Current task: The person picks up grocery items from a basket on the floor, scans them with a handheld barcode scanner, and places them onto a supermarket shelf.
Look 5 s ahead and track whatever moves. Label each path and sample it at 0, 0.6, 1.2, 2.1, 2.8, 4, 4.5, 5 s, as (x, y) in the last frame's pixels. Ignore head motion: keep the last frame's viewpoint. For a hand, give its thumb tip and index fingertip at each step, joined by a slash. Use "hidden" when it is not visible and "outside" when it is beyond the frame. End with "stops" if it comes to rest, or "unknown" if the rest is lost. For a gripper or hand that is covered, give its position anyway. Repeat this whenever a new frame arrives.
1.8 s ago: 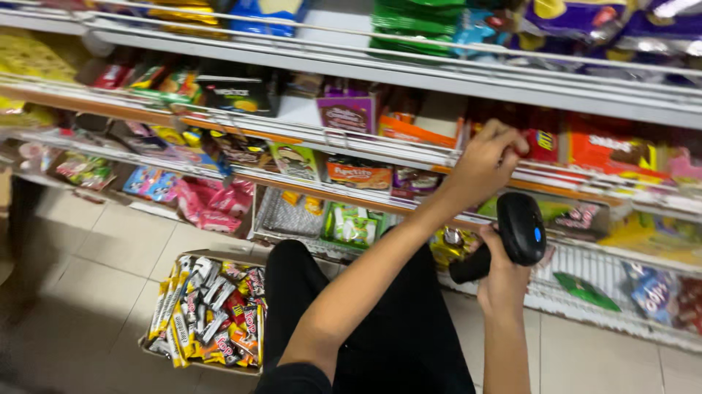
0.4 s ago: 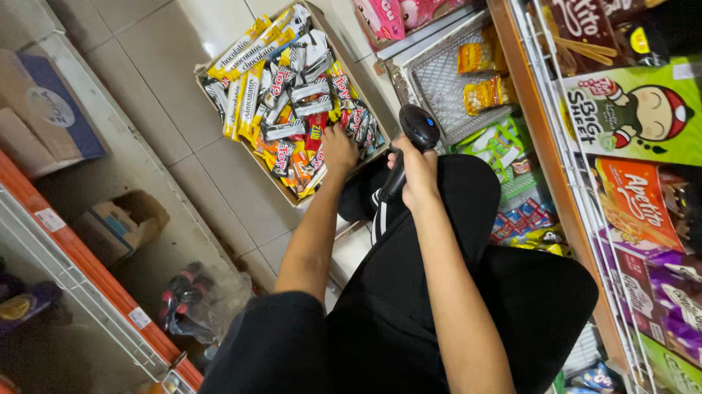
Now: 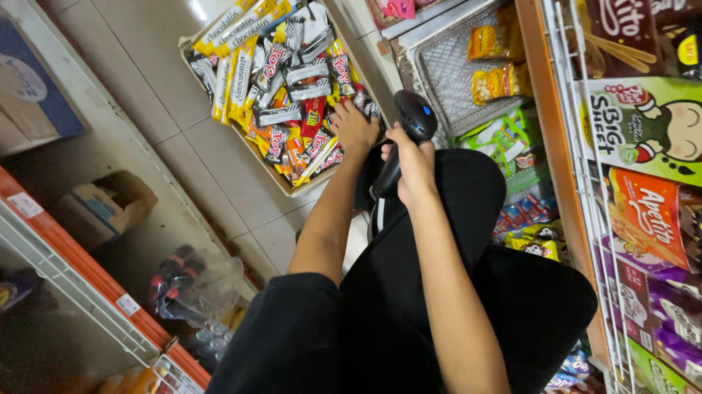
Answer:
black handheld barcode scanner: (410, 124) (409, 123) (402, 126) (407, 128) (562, 281) outside outside outside
red Ritz cracker pack: hidden hidden (347, 106) (344, 122) (457, 219) outside outside outside
left hand: (374, 123)/(348, 105) (357, 121)/(336, 107) (352, 140)/(348, 118) (349, 142)/(343, 117) (425, 176)/(465, 204) outside outside (675, 312)/(674, 314)
right hand: (390, 132)/(392, 125) (388, 131)/(392, 123) (380, 133)/(384, 125) (387, 135)/(390, 128) (536, 303)/(583, 273) outside outside outside

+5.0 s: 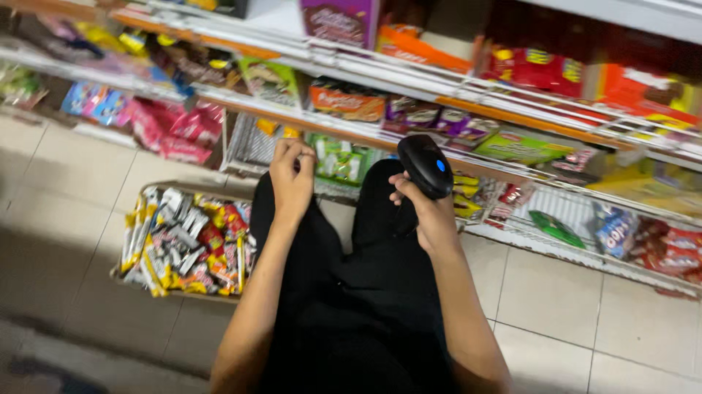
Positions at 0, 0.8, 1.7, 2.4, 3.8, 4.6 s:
black handheld barcode scanner: (424, 170) (228, 195) (244, 183) (236, 159) (542, 209) (581, 159)
red Ritz cracker pack: (235, 218) (235, 218) (230, 219) (151, 175) (534, 115) (535, 74)
left hand: (311, 154)/(314, 155) (252, 240)/(246, 234) (248, 228)/(249, 226) (156, 197)/(127, 172) (535, 141)/(543, 77) (527, 84)/(522, 74)
right hand: (399, 182)/(403, 171) (221, 211)/(226, 210) (232, 192)/(239, 192) (232, 179)/(233, 168) (505, 208)/(518, 196) (544, 157)/(557, 148)

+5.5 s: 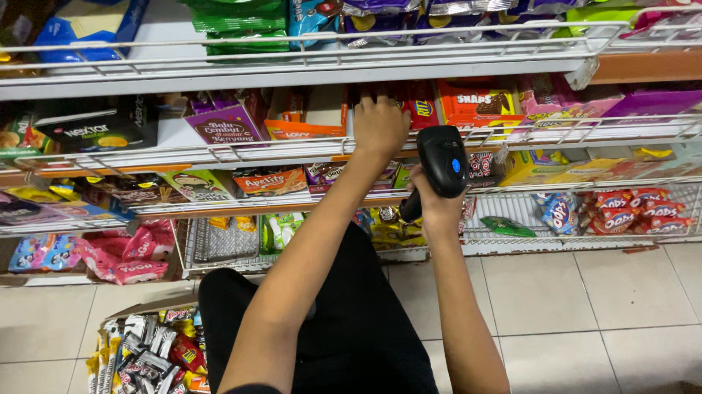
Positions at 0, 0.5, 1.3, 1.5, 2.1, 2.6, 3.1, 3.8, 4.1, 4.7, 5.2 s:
black handheld barcode scanner: (440, 165) (281, 221) (201, 332) (203, 332) (200, 333) (195, 335) (162, 358) (284, 274) (385, 259) (466, 248) (438, 250)
red Ritz cracker pack: (393, 106) (404, 121) (404, 121) (404, 121) (404, 121) (404, 121) (404, 121) (404, 121) (404, 121) hidden hidden
red Ritz cracker pack: (186, 353) (186, 353) (186, 353) (186, 353) (187, 366) (149, 391) outside (207, 329) (307, 328) (413, 169) (373, 183)
left hand: (406, 114)/(389, 112) (249, 253)/(248, 250) (232, 362)/(224, 363) (233, 350)/(228, 352) (233, 343)/(225, 345) (221, 368)/(213, 353) outside/(167, 367) (257, 322)/(252, 293) (333, 325)/(328, 274) (417, 164)/(411, 134) (388, 181)/(392, 165)
right hand: (412, 175)/(421, 162) (270, 243)/(271, 233) (196, 349)/(201, 345) (199, 348)/(203, 344) (198, 350)/(202, 347) (192, 351)/(196, 345) (172, 372)/(162, 358) (262, 303)/(268, 284) (353, 270)/(365, 258) (441, 244)/(448, 239) (414, 250)/(419, 243)

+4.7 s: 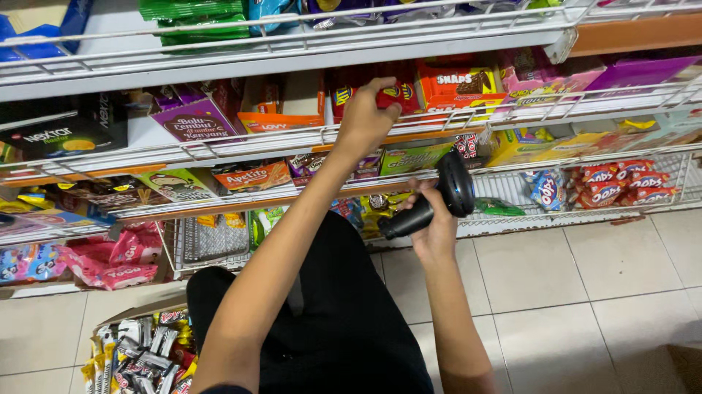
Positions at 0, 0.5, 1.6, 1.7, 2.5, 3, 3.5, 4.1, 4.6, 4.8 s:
black handheld barcode scanner: (449, 192) (421, 196) (187, 297) stops
red Ritz cracker pack: (393, 97) (355, 108) hidden hidden hidden hidden hidden hidden hidden hidden
red Ritz cracker pack: hidden hidden hidden hidden (148, 346) (148, 346) (148, 346) (157, 345) (163, 344) (149, 360)
left hand: (398, 108)/(392, 76) (369, 125)/(373, 108) (207, 332)/(191, 335) (202, 333)/(188, 333) (196, 331)/(172, 340) (217, 320)/(205, 316) (194, 333)/(176, 334) (202, 324)/(178, 337) (204, 337)/(202, 344) (189, 354)/(197, 343)
right hand: (423, 188)/(430, 184) (397, 196)/(402, 191) (181, 313)/(188, 304) (185, 309)/(192, 301) (185, 313)/(191, 306) stops

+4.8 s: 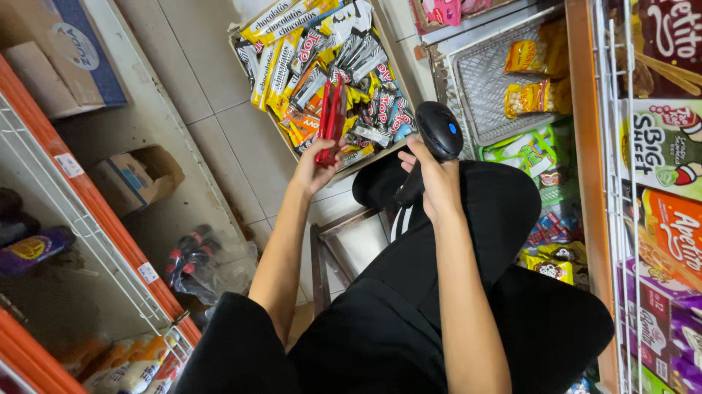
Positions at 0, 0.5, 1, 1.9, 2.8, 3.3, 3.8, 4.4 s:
black handheld barcode scanner: (437, 137) (447, 140) (468, 173) outside outside outside outside (480, 116)
red Ritz cracker pack: (332, 120) (365, 88) (401, 138) outside outside outside outside hidden
red Ritz cracker pack: (325, 118) (337, 91) (349, 102) (381, 130) stops
left hand: (333, 137)/(341, 130) (349, 116)/(353, 116) (373, 153)/(380, 141) (670, 359)/(645, 360) outside outside outside (371, 118)/(370, 124)
right hand: (412, 141)/(417, 135) (421, 150)/(425, 144) (474, 197)/(483, 172) outside outside outside outside (453, 139)/(453, 134)

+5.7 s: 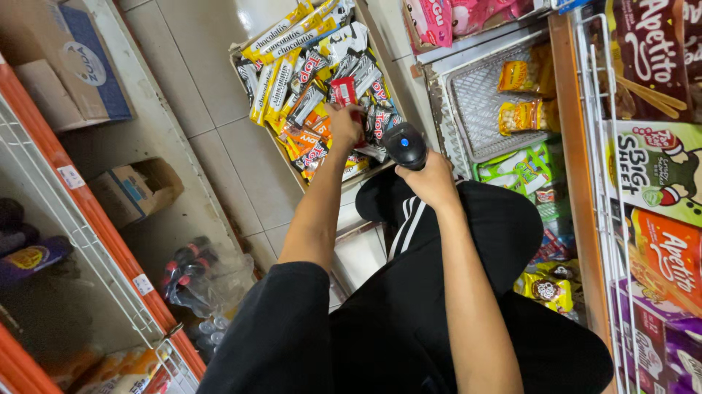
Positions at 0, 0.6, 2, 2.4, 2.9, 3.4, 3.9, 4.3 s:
black handheld barcode scanner: (405, 147) (475, 169) outside outside outside (580, 294) (403, 150) (398, 148)
red Ritz cracker pack: (346, 97) (423, 137) outside outside outside hidden hidden hidden
left hand: (357, 119)/(361, 110) (389, 155)/(404, 137) outside outside outside (459, 196)/(473, 194) (330, 161)/(325, 149) (327, 155)/(321, 146)
right hand: (399, 169)/(407, 156) (491, 195)/(498, 169) outside outside outside (539, 299)/(549, 269) (381, 169)/(389, 163) (379, 164)/(386, 160)

